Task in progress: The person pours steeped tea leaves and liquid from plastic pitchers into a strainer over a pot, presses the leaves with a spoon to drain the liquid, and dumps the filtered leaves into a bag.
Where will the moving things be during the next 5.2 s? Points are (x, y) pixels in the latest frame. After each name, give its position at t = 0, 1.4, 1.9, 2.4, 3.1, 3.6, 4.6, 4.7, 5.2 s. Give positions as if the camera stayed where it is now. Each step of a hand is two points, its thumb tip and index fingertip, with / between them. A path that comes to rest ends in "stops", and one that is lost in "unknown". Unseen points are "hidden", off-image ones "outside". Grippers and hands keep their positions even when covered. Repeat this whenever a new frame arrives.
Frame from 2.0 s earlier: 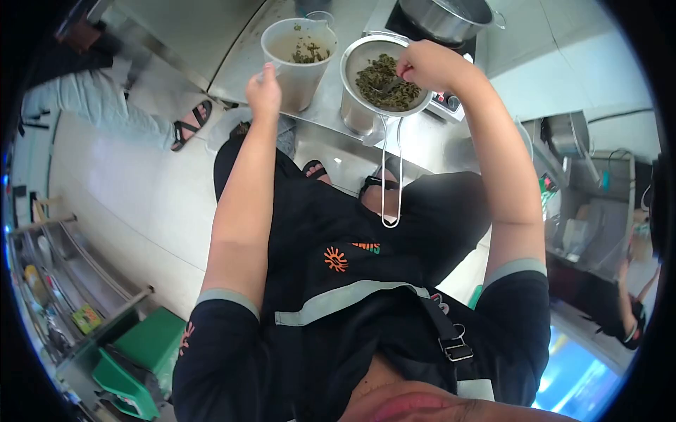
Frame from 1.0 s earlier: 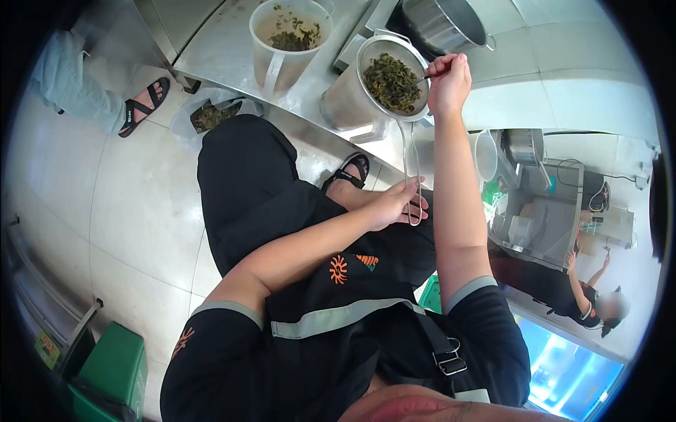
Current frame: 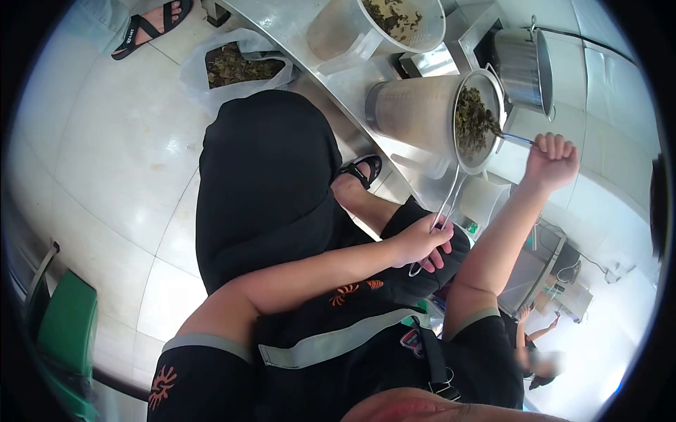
metal spoon with red handle: (517, 138) (503, 143) hidden hidden (513, 158) (510, 161) (505, 168) (507, 169) (516, 172)
left hand: (451, 230)/(450, 233) (448, 224)/(443, 210) (453, 212)/(449, 204) (453, 209)/(455, 221) (445, 212)/(446, 220) stops
right hand: (569, 144)/(563, 154) (552, 147)/(545, 158) (536, 164)/(524, 174) (535, 178)/(520, 185) (554, 154)/(543, 165) (538, 150)/(523, 154) (540, 158)/(527, 170) (529, 164)/(517, 178) (556, 175)/(543, 184)

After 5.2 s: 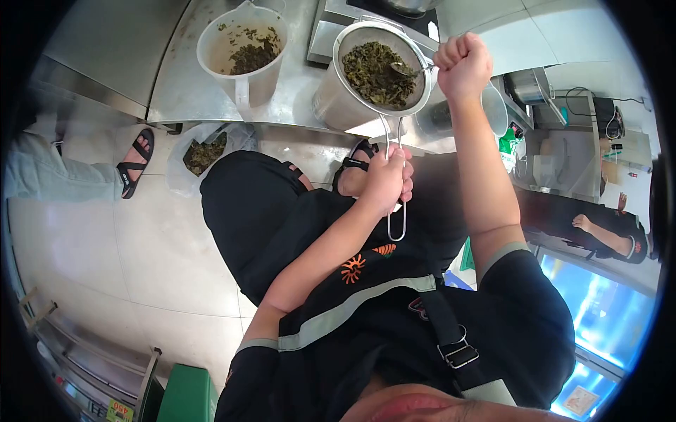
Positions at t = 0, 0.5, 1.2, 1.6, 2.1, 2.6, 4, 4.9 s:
metal spoon with red handle: (425, 70) (417, 63) (387, 50) (384, 72) (411, 62) (382, 73) hidden (404, 78)
right hand: (464, 36)/(461, 56) (452, 25)/(451, 41) (417, 3)/(419, 17) (423, 28)/(422, 49) (439, 27)/(439, 50) (423, 34)/(423, 56) (408, 47)/(409, 68) (427, 50)/(425, 72)

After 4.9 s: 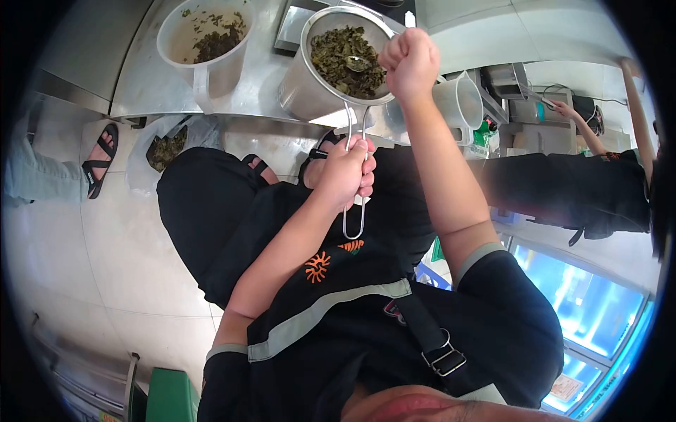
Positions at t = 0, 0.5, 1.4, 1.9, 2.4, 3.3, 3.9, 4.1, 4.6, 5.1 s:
metal spoon with red handle: (375, 64) (371, 76) (379, 48) (391, 41) (406, 48) (394, 57) (383, 75) (364, 85) (392, 47) (384, 43)
right hand: (402, 36)/(399, 58) (417, 51)/(413, 74) (395, 52)/(395, 50) (405, 56)/(405, 56) (429, 47)/(425, 49) (404, 65)/(406, 64) (404, 100)/(404, 94) (388, 115)/(389, 111) (397, 70)/(400, 69) (391, 37)/(393, 42)

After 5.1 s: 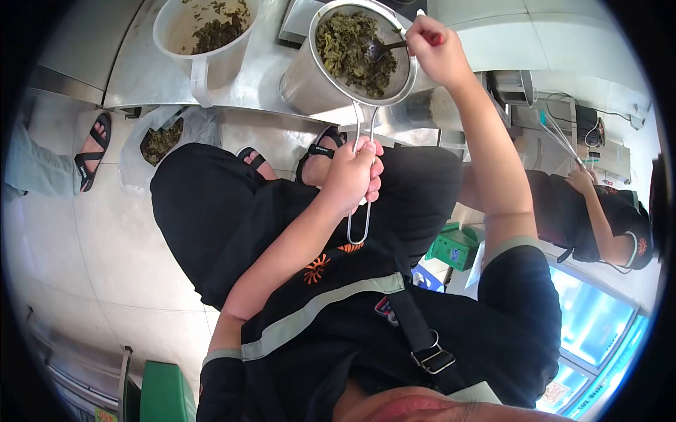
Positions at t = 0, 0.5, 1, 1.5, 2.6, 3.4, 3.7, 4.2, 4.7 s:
metal mesh strainer with wire handle: (362, 53) (362, 53) (362, 52) (355, 54) outside (161, 144) (158, 132) (154, 138) (148, 134)
metal spoon with red handle: (400, 44) (404, 46) (420, 61) outside hidden hidden hidden hidden hidden
clear plastic bag of used tea leaves: (165, 140) (165, 140) (165, 140) (165, 140) (176, 152) (177, 164) (183, 160) (179, 154) (179, 156)
left hand: (372, 144)/(380, 154) (372, 144)/(379, 154) (368, 142)/(379, 153) (369, 149)/(369, 143) (131, 173)/(133, 160) (122, 153)/(101, 128) (131, 164)/(112, 127) (125, 155)/(105, 129) (118, 162)/(103, 135)
right hand: (408, 39)/(410, 44) (422, 32)/(419, 41) (446, 52)/(442, 58) outside (372, 238)/(346, 223) (246, 194)/(242, 189) (233, 177)/(231, 174) (225, 178)/(223, 174) (236, 161)/(232, 152)

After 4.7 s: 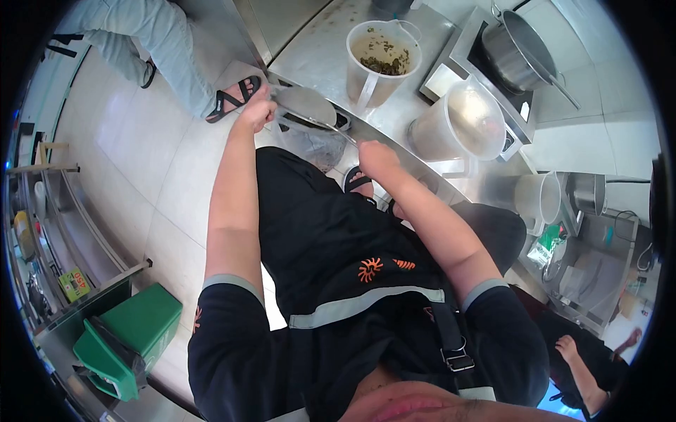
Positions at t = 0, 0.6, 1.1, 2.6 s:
metal mesh strainer with wire handle: (305, 107) (310, 107) (315, 79) (526, 146)
plastic pitcher with tea leaf residue: (381, 62) (381, 62) (381, 62) (447, 169)
left hand: (274, 109)/(268, 85) (272, 108)/(266, 86) (267, 116)/(264, 90) (375, 197)/(344, 200)
right hand: (366, 158)/(364, 152) (367, 150)/(366, 149) (372, 153)/(365, 148) (420, 216)/(415, 206)

